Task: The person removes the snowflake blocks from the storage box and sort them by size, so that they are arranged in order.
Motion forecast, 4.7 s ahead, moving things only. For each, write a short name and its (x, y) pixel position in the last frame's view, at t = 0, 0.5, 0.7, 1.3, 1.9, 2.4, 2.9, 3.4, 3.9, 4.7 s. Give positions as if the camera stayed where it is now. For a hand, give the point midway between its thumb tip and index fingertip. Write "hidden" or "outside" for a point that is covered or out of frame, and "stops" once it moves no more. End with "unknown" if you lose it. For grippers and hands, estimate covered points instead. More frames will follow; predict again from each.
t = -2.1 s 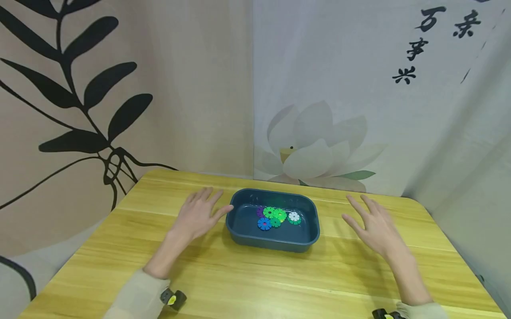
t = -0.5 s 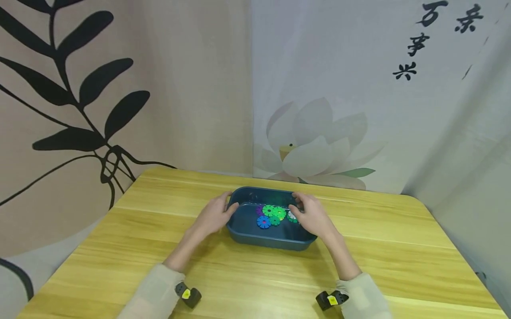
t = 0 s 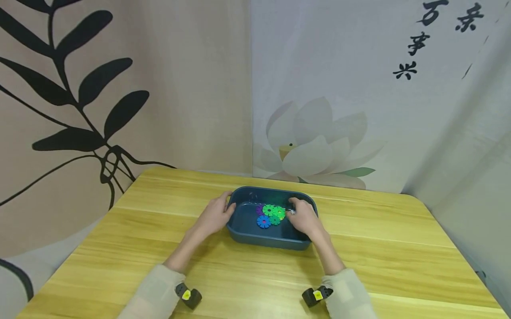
white snowflake block: (291, 213) (290, 216) (288, 215) (285, 215) (283, 203) (293, 197) (313, 194) (325, 206) (323, 217) (322, 219)
right hand: (284, 205) (285, 213) (283, 213) (279, 213) (279, 201) (290, 195) (310, 191) (322, 203) (320, 214) (321, 218)

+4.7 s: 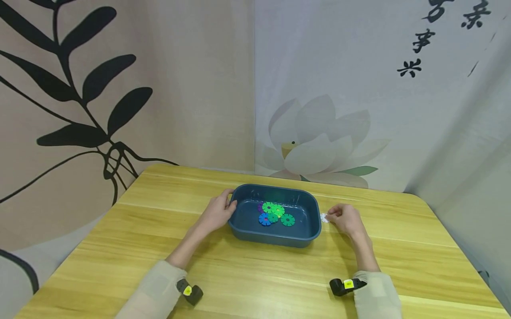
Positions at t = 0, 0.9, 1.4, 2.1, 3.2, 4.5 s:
small green snowflake block: (273, 217) (273, 217) (273, 217) (272, 217) (275, 217) (305, 199)
right hand: (323, 216) (314, 195) (285, 202) (266, 214) (269, 216) (302, 198)

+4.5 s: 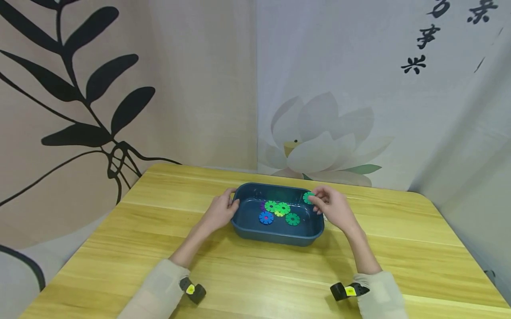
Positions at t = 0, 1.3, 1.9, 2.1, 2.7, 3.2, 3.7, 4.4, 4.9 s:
small green snowflake block: (308, 198) (342, 217) stops
right hand: (305, 197) (339, 217) (338, 216) (338, 212) (329, 198) (304, 200) (281, 205) (276, 211) (275, 218)

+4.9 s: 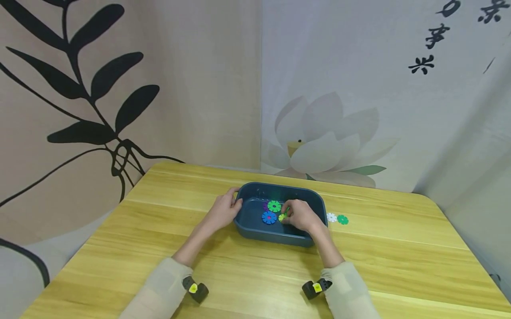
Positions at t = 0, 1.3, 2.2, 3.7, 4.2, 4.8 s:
yellow snowflake block: (283, 217) (298, 203) (339, 204) (353, 221) stops
right hand: (278, 218) (294, 200) (336, 200) (353, 221) (350, 213) (333, 200)

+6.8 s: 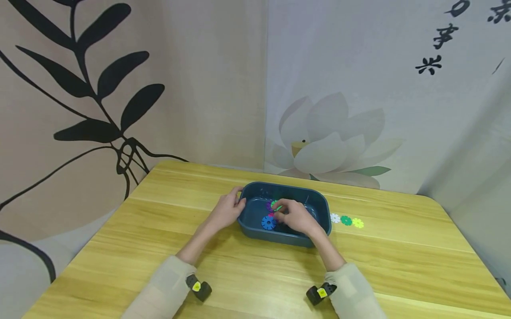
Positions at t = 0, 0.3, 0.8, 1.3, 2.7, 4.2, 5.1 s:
pink snowflake block: (272, 214) (272, 215) (275, 220) (278, 223) (322, 193) (372, 224) (369, 225)
right hand: (269, 212) (268, 214) (268, 220) (270, 218) (318, 191) (371, 222) (369, 224)

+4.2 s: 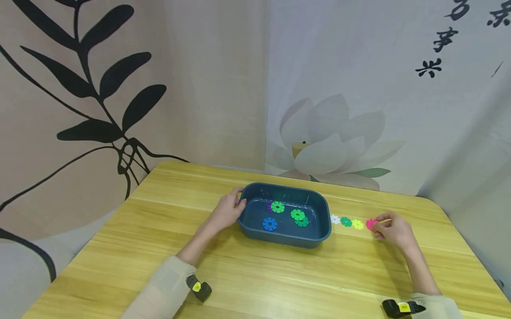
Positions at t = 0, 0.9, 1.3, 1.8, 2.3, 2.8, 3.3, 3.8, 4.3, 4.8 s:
light green snowflake block: (298, 214) (298, 214) (298, 214) (298, 214) (298, 214) (298, 214) (297, 215) (297, 217) (301, 203) (325, 195)
right hand: (371, 224) (369, 225) (364, 217) (343, 203) (318, 198) (296, 203) (290, 209) (290, 212) (298, 200) (322, 193)

